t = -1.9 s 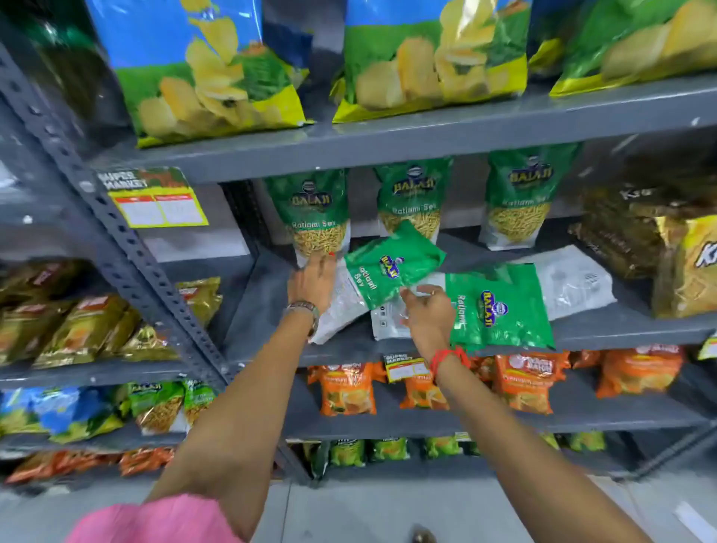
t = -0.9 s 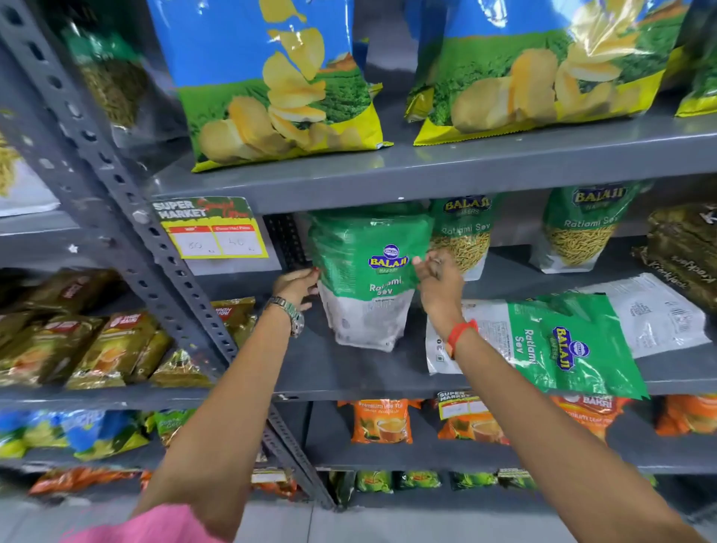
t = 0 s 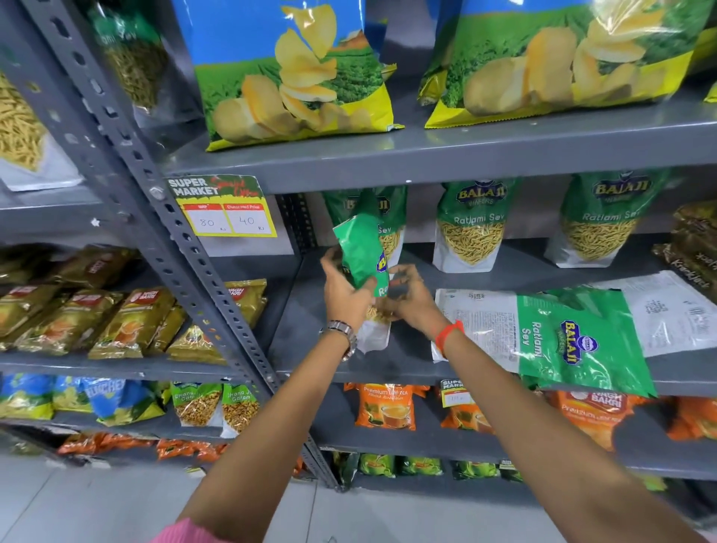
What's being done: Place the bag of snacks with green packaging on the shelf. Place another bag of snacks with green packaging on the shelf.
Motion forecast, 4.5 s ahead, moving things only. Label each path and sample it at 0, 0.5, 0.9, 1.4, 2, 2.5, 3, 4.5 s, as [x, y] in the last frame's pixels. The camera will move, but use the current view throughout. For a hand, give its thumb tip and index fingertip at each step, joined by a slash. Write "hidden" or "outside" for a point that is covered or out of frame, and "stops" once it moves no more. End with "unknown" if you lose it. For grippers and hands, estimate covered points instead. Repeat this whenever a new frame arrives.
green Balaji Ratlami Sev pouch: [365, 280] [357, 266] [356, 267] [349, 293] stops
green Balaji Ratlami Sev pouch: [546, 338] [546, 338] [546, 338] [546, 338] [538, 335] [530, 332] [484, 271] [494, 273]
left hand: [376, 280]/[342, 251] [310, 263]/[328, 255] [307, 250]/[327, 255] [297, 272]/[318, 274] [453, 315]/[445, 309] [538, 276]/[509, 285] [433, 252]/[449, 256] [506, 281]/[469, 258]
right hand: [370, 301]/[388, 273] [400, 253]/[398, 245] [398, 256]/[401, 258] [395, 286]/[387, 281] [536, 357]/[545, 376] [565, 355]/[562, 366] [538, 244]/[554, 251] [541, 252]/[543, 245]

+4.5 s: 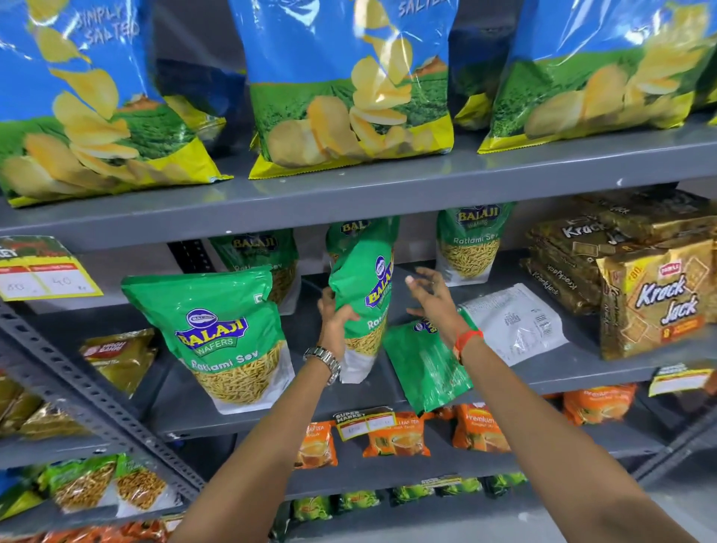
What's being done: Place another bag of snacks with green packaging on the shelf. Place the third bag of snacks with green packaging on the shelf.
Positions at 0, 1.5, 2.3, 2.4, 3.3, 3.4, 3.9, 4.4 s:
green Balaji Ratlami Sev pouch: [476, 341] [476, 341] [481, 344] [478, 344] [517, 285] [521, 275] [518, 272] [521, 279]
left hand: [364, 313]/[345, 290] [309, 299]/[317, 302] unknown
right hand: [407, 279]/[413, 271] [417, 308]/[412, 306] [461, 300]/[458, 301] [460, 300]/[460, 302] [547, 250]/[542, 256] [556, 252]/[553, 253] [557, 287]/[545, 294] [530, 326]/[539, 311]

